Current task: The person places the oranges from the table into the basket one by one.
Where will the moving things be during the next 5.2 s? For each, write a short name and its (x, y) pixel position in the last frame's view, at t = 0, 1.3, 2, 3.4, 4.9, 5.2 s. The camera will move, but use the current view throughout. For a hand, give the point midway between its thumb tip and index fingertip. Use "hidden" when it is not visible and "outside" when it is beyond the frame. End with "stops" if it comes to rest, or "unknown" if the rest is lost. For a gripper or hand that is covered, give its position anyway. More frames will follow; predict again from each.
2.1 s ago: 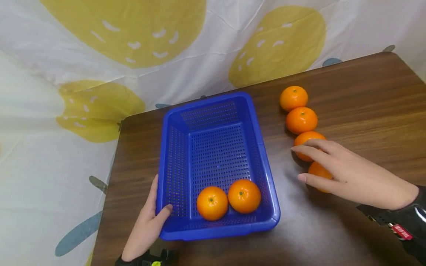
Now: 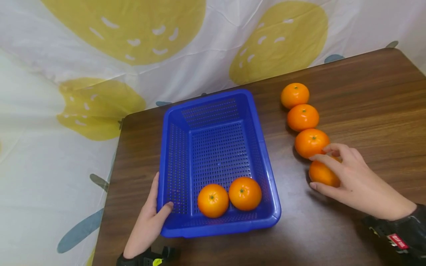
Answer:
orange: (326, 172) (326, 173) (327, 173) (321, 168) (298, 154) (294, 152)
right hand: (301, 171) (302, 175) (303, 174) (299, 167) (277, 157) (273, 154)

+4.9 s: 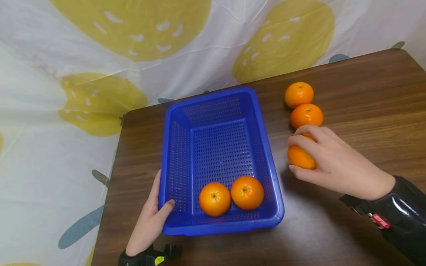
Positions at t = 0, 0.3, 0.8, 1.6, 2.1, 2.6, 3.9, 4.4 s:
orange: (303, 154) (298, 152) (292, 150) (277, 148) (263, 148) (254, 149) (240, 155) (238, 158)
right hand: (281, 156) (277, 154) (271, 152) (257, 151) (245, 152) (237, 153) (223, 158) (223, 163)

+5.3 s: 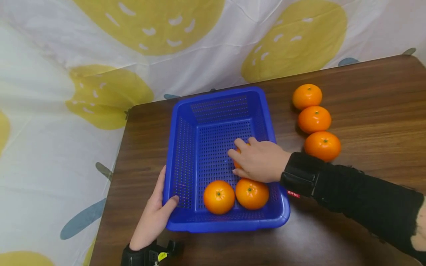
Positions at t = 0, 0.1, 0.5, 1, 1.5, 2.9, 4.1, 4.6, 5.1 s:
right hand: (229, 163) (228, 163) (229, 163) (228, 164) (225, 164) (221, 158) (228, 154) (234, 151) (239, 150)

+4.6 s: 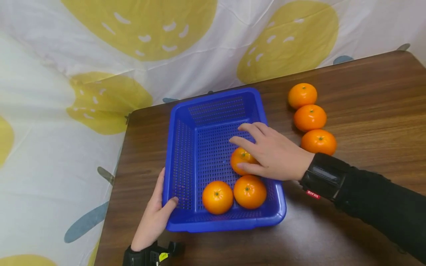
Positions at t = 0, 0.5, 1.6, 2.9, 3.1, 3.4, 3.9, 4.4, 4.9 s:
right hand: (231, 152) (235, 150) (258, 141) (286, 137) (287, 137) (290, 138) (291, 140) (291, 144) (292, 145)

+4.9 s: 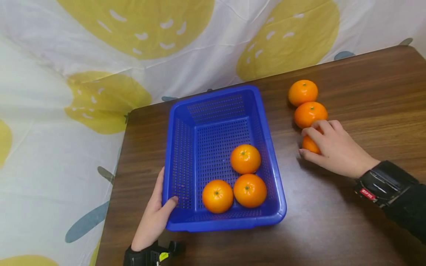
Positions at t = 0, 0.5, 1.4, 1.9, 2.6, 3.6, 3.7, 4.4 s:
orange: (317, 141) (316, 142) (316, 144) (315, 143) (308, 138) (292, 135) (290, 135) (279, 133)
right hand: (292, 143) (292, 144) (292, 146) (290, 146) (284, 141) (268, 140) (267, 140) (257, 138)

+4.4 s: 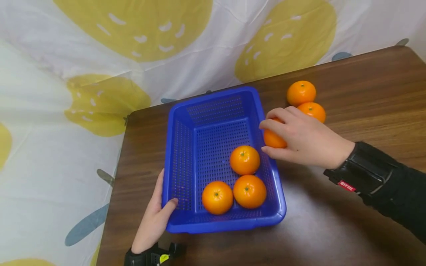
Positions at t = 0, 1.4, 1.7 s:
orange: (278, 134) (252, 133) (246, 134)
right hand: (256, 139) (233, 137) (227, 139)

